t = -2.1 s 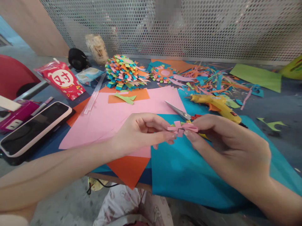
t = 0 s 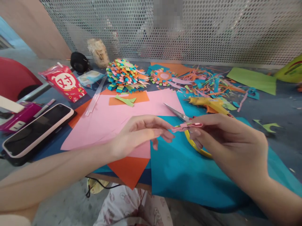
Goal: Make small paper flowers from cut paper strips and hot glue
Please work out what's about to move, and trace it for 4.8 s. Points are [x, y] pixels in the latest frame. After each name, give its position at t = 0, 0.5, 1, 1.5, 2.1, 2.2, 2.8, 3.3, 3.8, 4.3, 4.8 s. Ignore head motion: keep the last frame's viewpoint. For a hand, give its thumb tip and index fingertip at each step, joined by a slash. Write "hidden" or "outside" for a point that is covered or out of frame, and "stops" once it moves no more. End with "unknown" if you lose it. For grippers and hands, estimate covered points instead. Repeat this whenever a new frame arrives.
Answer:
small pink layered paper flower: [186, 127] [182, 138] [178, 150] [178, 150] [179, 125] [184, 136] [171, 126] [173, 136] [171, 139] stops
left hand: [171, 134]/[173, 131] [167, 130]/[169, 133] [168, 138]/[171, 141] [164, 139]/[170, 141] unknown

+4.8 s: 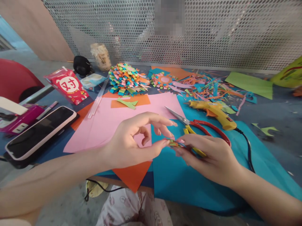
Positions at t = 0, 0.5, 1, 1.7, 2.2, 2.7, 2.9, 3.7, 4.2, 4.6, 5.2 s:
small pink layered paper flower: [175, 144] [171, 143] [173, 145] [183, 158] [186, 158] [202, 128] [211, 127] [189, 129] [190, 129] [184, 132] [186, 133]
left hand: [165, 141]/[172, 125] [164, 129]/[170, 116] [166, 131]/[165, 118] [165, 137]/[179, 125] [166, 137]/[179, 128] [155, 136]/[161, 127] [167, 125]/[162, 117] [153, 162]/[163, 150] [152, 156]/[153, 138] [155, 167]/[155, 135] [139, 137]/[150, 133]
right hand: [176, 146]/[181, 154] [173, 145]/[181, 159] [172, 144]/[182, 156] [171, 150]/[179, 157] [169, 149]/[179, 156] [180, 127]/[184, 135] [186, 127]/[181, 134] [175, 129]/[177, 136] [175, 129]/[179, 138] stops

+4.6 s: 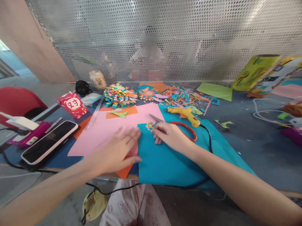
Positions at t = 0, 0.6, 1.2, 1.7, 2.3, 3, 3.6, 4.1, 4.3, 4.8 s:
small pink layered paper flower: [151, 126] [151, 127] [151, 126] [151, 126] [151, 127] [151, 126] [148, 128] [150, 144] stops
left hand: [141, 159]/[141, 135] [129, 139]/[138, 135] [139, 140]/[138, 138] [139, 139]/[135, 140] [126, 132]/[127, 141] [149, 140]/[136, 137] [141, 154]/[137, 144] [142, 144]/[144, 147] [143, 146]/[149, 144] [144, 144]/[150, 134]
right hand: [153, 130]/[155, 136] [154, 131]/[156, 136] [152, 130]/[155, 135] [152, 130]/[155, 136] [153, 132]/[155, 136] [154, 131]/[157, 137] [154, 134]/[152, 136] [157, 134]/[150, 129] [153, 143]/[147, 135] [157, 142]/[145, 138]

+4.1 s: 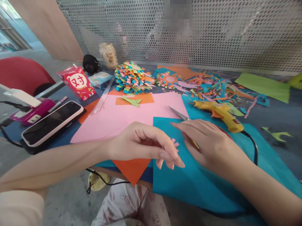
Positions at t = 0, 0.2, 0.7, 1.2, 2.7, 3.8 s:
left hand: [173, 158]/[178, 165] [171, 157]/[187, 163] [170, 153]/[190, 145] [173, 152]/[190, 143] [175, 151]/[185, 143] [176, 134]/[173, 119]
right hand: [183, 136]/[173, 128] [182, 152]/[175, 140] [188, 152]/[171, 144] [192, 142]/[180, 135] [173, 142]/[170, 153] [177, 137]/[170, 128]

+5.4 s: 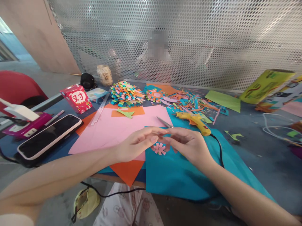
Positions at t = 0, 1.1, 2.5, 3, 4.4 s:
small pink layered paper flower: [159, 149] [159, 149] [159, 149] [159, 149] [157, 137]
left hand: [159, 138]/[172, 134] [154, 132]/[155, 134] [153, 138]/[157, 133] [153, 140]/[158, 137] [156, 133]/[157, 124]
right hand: [163, 137]/[162, 134] [230, 184]/[239, 193] [182, 153]/[176, 146] [207, 176]/[205, 172] unknown

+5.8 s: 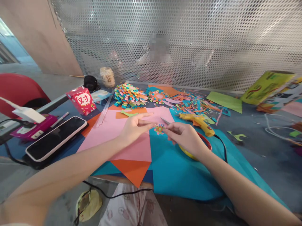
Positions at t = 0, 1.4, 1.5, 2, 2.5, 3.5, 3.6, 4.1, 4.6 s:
small pink layered paper flower: [159, 129] [158, 138] [158, 138] [159, 135] [157, 138] [155, 140] stops
scissors with red and yellow handles: [171, 125] [171, 125] [171, 125] [171, 125] [171, 125] [178, 130] [178, 130] [180, 118] [188, 114]
light green paper scrap: [130, 114] [130, 114] [130, 114] [132, 112] [131, 118] [130, 125] stops
small orange paper rectangle: [132, 112] [132, 112] [132, 112] [132, 112] [132, 112] [136, 114] [136, 114] [129, 108] [159, 109]
left hand: [156, 124]/[153, 114] [130, 118]/[136, 117] [130, 118]/[136, 116] [131, 110]/[129, 109] [131, 114]/[132, 114] [129, 119]/[132, 112] [128, 117]/[133, 111] [129, 107]/[129, 109] [156, 116]/[155, 111]
right hand: [163, 129]/[166, 135] [161, 135]/[163, 141] [161, 135]/[163, 141] [162, 133]/[162, 137] [162, 136]/[159, 137] [188, 144]/[188, 137] [190, 145]/[188, 138] [173, 125]/[183, 125] [179, 120]/[185, 121]

